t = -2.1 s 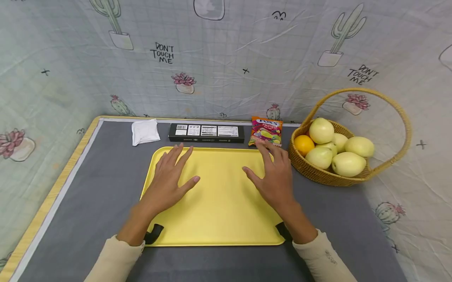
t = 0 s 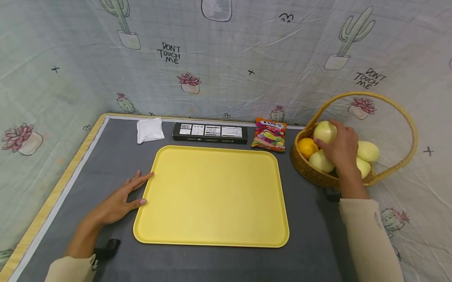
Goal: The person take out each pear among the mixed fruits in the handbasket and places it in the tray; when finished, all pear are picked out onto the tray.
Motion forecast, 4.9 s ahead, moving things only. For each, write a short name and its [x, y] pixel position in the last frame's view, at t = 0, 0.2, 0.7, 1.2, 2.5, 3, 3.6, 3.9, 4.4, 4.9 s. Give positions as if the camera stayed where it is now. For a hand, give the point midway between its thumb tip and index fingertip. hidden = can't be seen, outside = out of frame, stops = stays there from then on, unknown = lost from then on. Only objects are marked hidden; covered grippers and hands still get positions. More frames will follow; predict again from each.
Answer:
pale yellow-green pear: [325, 132] [325, 133] [326, 132] [329, 131] [266, 133] [236, 137] [208, 142] [196, 145] [179, 151] [170, 152]
right hand: [323, 129] [324, 129] [325, 128] [328, 128] [263, 133] [232, 138] [203, 143] [191, 145] [175, 151] [166, 151]

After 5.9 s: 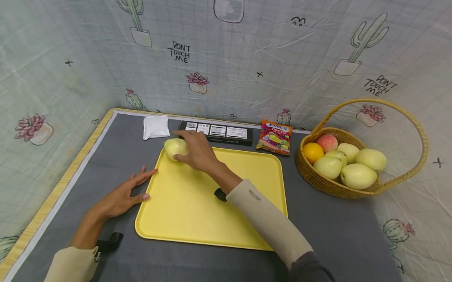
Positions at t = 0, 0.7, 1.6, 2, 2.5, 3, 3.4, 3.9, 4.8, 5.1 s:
right hand: [172, 144] [203, 143] [274, 148] [303, 151] [332, 157] [328, 158] [323, 161] stops

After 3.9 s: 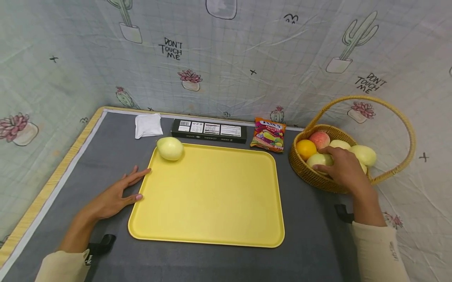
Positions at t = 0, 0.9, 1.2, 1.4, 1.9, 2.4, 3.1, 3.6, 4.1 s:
pale yellow-green pear: [320, 163] [321, 163] [321, 163] [321, 163] [321, 156] [312, 147] [272, 145] [246, 148] [225, 153]
right hand: [315, 160] [317, 161] [317, 161] [317, 160] [319, 153] [311, 146] [272, 143] [245, 146] [222, 149]

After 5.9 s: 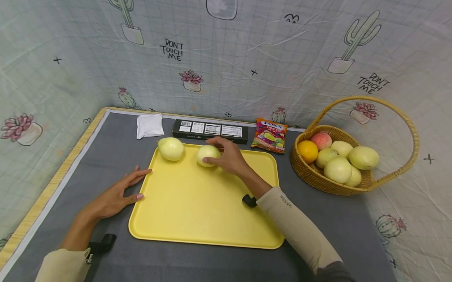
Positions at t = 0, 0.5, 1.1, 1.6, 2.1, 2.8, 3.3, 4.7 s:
pale yellow-green pear: [338, 170] [338, 170] [338, 170] [338, 170] [338, 170] [338, 170] [337, 170] [321, 157]
right hand: [203, 151] [207, 151] [230, 143] [265, 141] [303, 147] [337, 157] [336, 164] [320, 154]

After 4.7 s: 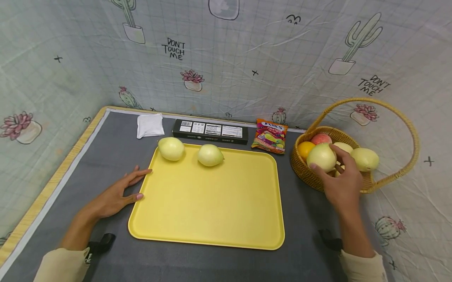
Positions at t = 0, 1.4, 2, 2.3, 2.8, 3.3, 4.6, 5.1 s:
pale yellow-green pear: [321, 158] [257, 158] [242, 159] stops
right hand: [321, 155] [254, 156] [238, 156] [236, 154] [237, 154] [242, 153] [316, 141] [345, 140]

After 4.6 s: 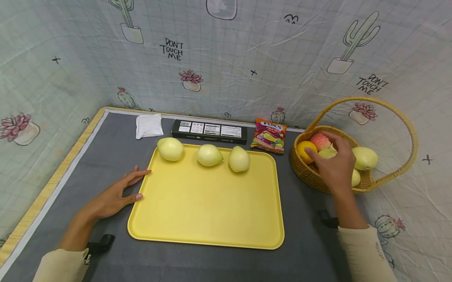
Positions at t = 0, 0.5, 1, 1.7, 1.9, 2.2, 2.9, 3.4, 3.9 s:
pale yellow-green pear: [364, 158] [364, 158] [364, 158] [362, 157] [362, 157] [362, 153] [351, 147] [334, 146] [307, 150]
right hand: [314, 140] [344, 139] [361, 140] [361, 147] [361, 146] [361, 143] [349, 138] [329, 137] [302, 144]

